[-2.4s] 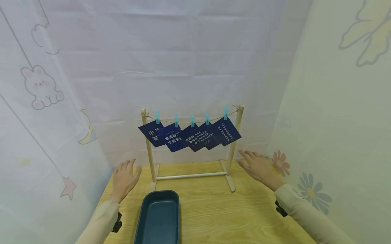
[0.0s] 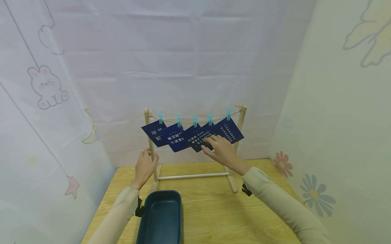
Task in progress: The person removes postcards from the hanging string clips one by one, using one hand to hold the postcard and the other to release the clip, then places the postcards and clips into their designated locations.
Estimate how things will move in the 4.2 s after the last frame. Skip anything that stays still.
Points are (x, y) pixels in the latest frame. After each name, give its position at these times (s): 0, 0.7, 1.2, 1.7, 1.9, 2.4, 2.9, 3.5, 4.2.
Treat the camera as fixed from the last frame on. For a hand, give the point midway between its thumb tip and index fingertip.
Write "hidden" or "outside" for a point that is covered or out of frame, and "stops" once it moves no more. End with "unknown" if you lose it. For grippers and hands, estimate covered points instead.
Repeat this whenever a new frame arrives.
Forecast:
left hand: (157, 152) (160, 152) (165, 151) (174, 156) (178, 158) (196, 162) (217, 158) (222, 152) (226, 145)
right hand: (207, 145) (195, 135) (189, 131) (201, 128) (207, 126) (222, 112) (229, 108) stops

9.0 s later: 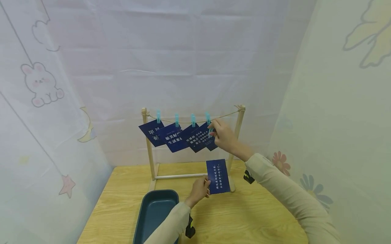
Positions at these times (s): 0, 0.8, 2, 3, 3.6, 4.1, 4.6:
navy postcard with small text: (218, 176) hidden (217, 212) (216, 204) stops
light blue clothespin: (211, 132) (200, 151) (191, 173) (184, 192) (165, 202) (160, 207) (160, 209)
right hand: (217, 131) (204, 152) (190, 175) (184, 195) (167, 204) (165, 211) (167, 214)

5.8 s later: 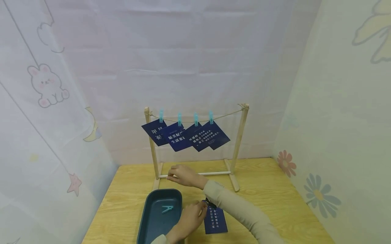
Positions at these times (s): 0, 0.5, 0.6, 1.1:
left hand: (211, 210) (189, 173) (185, 166) (164, 148)
right hand: (171, 180) (166, 154) (165, 149) (161, 121)

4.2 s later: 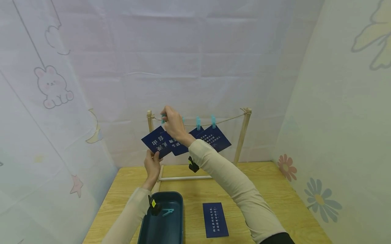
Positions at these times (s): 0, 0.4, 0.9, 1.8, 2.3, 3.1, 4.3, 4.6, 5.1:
navy postcard with large characters: (158, 142) (157, 147) (158, 154) (161, 161) (159, 162) (156, 164) (159, 166) (160, 166) (165, 168)
light blue clothespin: (163, 119) (163, 117) (162, 118) (162, 131) (169, 150) (164, 200) (163, 215) (161, 216) (166, 218)
left hand: (161, 152) (159, 157) (159, 164) (162, 171) (160, 173) (157, 175) (159, 176) (160, 176) (166, 178)
right hand: (168, 117) (169, 116) (168, 117) (167, 131) (173, 152) (168, 202) (167, 221) (166, 222) (170, 215)

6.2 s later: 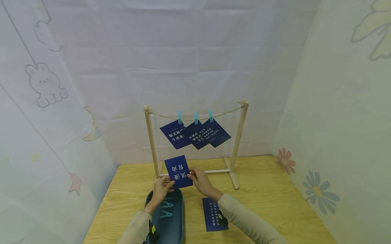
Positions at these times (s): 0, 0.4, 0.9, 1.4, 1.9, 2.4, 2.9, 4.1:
navy postcard with large characters: (179, 171) (196, 183) (210, 198) (213, 210) stops
left hand: (177, 181) (175, 180) (175, 179) (173, 179) (172, 179) (174, 178) (175, 179) (196, 164)
right hand: (191, 174) (208, 185) (222, 198) (222, 206) (223, 209) (224, 190) (223, 178) (213, 111)

